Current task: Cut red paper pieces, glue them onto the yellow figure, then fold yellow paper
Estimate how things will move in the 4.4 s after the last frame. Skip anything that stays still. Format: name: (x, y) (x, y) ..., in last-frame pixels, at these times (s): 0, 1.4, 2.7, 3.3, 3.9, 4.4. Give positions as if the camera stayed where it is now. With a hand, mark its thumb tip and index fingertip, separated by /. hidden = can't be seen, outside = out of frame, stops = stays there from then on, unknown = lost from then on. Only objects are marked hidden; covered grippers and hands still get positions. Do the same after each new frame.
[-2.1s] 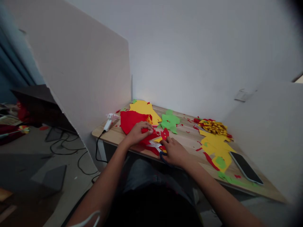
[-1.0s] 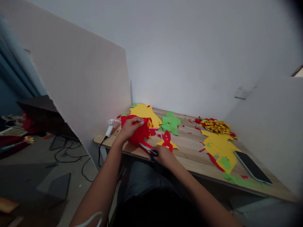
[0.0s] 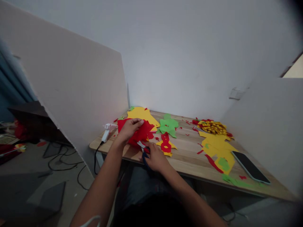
blue-handled scissors: (144, 151) (193, 156) (191, 184) (189, 185) (196, 189) (195, 191)
small red paper piece: (142, 133) (168, 149) (178, 165) (173, 163) (180, 167) (177, 174)
left hand: (145, 122)/(144, 124) (169, 138)/(167, 135) (186, 159)/(178, 152) (181, 158)/(175, 161) (188, 161)/(181, 153) (187, 168)/(178, 156)
right hand: (142, 156)/(145, 146) (186, 153)/(188, 150) (183, 186)/(180, 169) (180, 192)/(178, 178) (194, 202)/(182, 181) (187, 206)/(180, 186)

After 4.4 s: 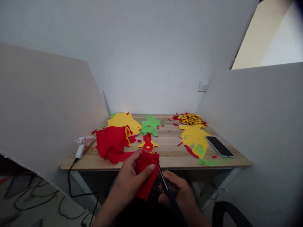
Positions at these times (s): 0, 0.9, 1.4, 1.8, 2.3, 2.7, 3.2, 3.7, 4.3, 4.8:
blue-handled scissors: (164, 183) (164, 187) (168, 180) (171, 175) (158, 174) (162, 174) (158, 180) (160, 178) (160, 180) (163, 176)
small red paper piece: (147, 173) (146, 166) (148, 165) (146, 152) (140, 147) (139, 149) (145, 152) (145, 153) (144, 152) (141, 153)
left hand: (154, 164)/(149, 155) (150, 156)/(145, 160) (154, 158)/(151, 167) (145, 154)/(142, 146) (136, 142)/(136, 134) (136, 143)/(131, 133) (140, 147)/(140, 138) (139, 147)/(140, 138) (143, 148)/(138, 136) (145, 149)/(140, 135)
right hand: (155, 200)/(152, 183) (158, 201)/(155, 179) (161, 194)/(157, 178) (162, 184)/(160, 171) (147, 182)/(149, 170) (154, 187)/(153, 175) (149, 185)/(150, 172) (150, 181)/(151, 176) (151, 186)/(152, 173) (154, 183)/(155, 174)

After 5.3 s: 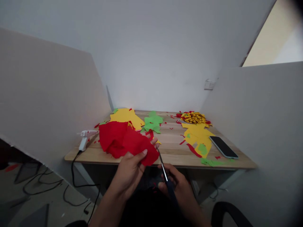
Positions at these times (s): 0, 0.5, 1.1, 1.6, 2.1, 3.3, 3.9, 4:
blue-handled scissors: (166, 177) (170, 172) (167, 170) (169, 174) (169, 173) (170, 170) (171, 172) (172, 168)
small red paper piece: (143, 149) (141, 149) (147, 151) (148, 152) (149, 152) stops
left hand: (151, 148)/(149, 134) (149, 149)/(153, 142) (157, 153)/(154, 152) (157, 155)/(152, 151) (158, 154)/(154, 150) (161, 158)/(156, 155) stops
right hand: (157, 185)/(156, 169) (160, 180)/(160, 169) (162, 183)/(163, 170) (164, 184)/(164, 171) (166, 181)/(166, 168) (164, 182)/(165, 167) (167, 177)/(166, 165) (167, 177)/(167, 164)

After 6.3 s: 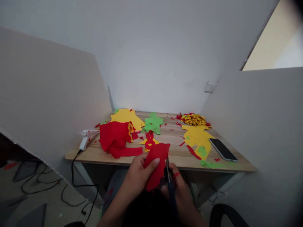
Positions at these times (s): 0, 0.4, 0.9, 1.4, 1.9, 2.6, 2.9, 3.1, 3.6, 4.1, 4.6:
blue-handled scissors: (169, 179) (174, 172) (168, 177) (166, 177) (172, 175) (165, 185) (165, 184) (164, 183) (165, 184) (164, 178) (166, 172)
small red paper piece: (156, 165) (152, 161) (151, 167) (148, 170) (145, 172) (148, 177) (147, 169) (147, 165) (150, 174) (147, 159) (150, 154)
left hand: (161, 159)/(159, 161) (158, 158)/(154, 158) (158, 159)/(153, 163) (155, 163)/(149, 169) (154, 160)/(146, 170) (156, 164)/(152, 175) (153, 161)/(151, 166) (152, 160)/(150, 164) (156, 165)/(153, 171) (149, 158)/(144, 152) (150, 149)/(146, 148)
right hand: (161, 182)/(162, 164) (166, 178)/(166, 166) (159, 184)/(160, 171) (159, 185)/(158, 175) (161, 189)/(160, 173) (157, 196)/(155, 180) (157, 194)/(156, 189) (156, 194)/(155, 185) (155, 193)/(154, 174) (157, 190)/(157, 175) (159, 188)/(156, 171)

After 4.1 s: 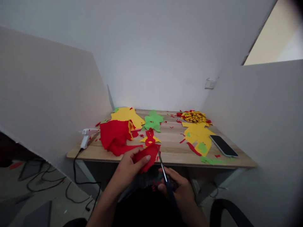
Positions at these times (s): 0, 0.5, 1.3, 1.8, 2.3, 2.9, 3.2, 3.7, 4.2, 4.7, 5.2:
blue-handled scissors: (165, 176) (166, 170) (164, 169) (170, 160) (164, 161) (158, 171) (159, 169) (157, 171) (160, 169) (168, 161) (168, 155)
small red paper piece: (147, 158) (150, 153) (146, 152) (153, 169) (146, 156) (149, 152) (148, 150) (146, 148) (148, 151) (146, 155) (148, 154)
left hand: (149, 156)/(145, 151) (150, 147)/(146, 146) (146, 147)/(145, 147) (153, 165)/(153, 153) (148, 148)/(145, 145) (148, 147)/(143, 146) (147, 147)/(142, 146) (142, 145)/(137, 143) (145, 147)/(140, 148) (144, 147)/(143, 148) (140, 145)/(145, 138)
right hand: (157, 188)/(157, 173) (159, 186)/(157, 169) (156, 180)/(157, 169) (157, 162)/(165, 151) (154, 163)/(159, 156) (147, 174)/(149, 166) (147, 173)/(149, 166) (148, 174)/(149, 165) (150, 172)/(151, 165) (158, 164)/(160, 157) (157, 153)/(162, 149)

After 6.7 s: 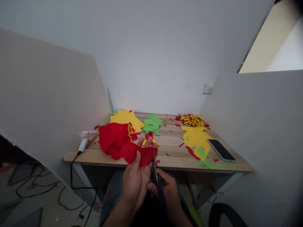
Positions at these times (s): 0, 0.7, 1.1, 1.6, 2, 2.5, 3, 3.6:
blue-handled scissors: (157, 178) (159, 172) (158, 181) (151, 188) (154, 186) (155, 189) (155, 190) (154, 185)
small red paper piece: (139, 154) (138, 154) (135, 154) (135, 149) (135, 153) (137, 153) stops
left hand: (141, 149)/(139, 138) (137, 149)/(139, 139) (140, 149)/(141, 142) (139, 148)/(138, 147) (141, 151)/(137, 147) (142, 151)/(139, 148) (143, 152)/(142, 150) (144, 153)/(141, 151)
right hand: (145, 190)/(145, 174) (160, 180)/(150, 175) (154, 200)/(150, 175) (147, 214)/(149, 186) (150, 204)/(150, 181) (150, 203)/(149, 182) (150, 204)/(150, 182) (150, 200)/(150, 184)

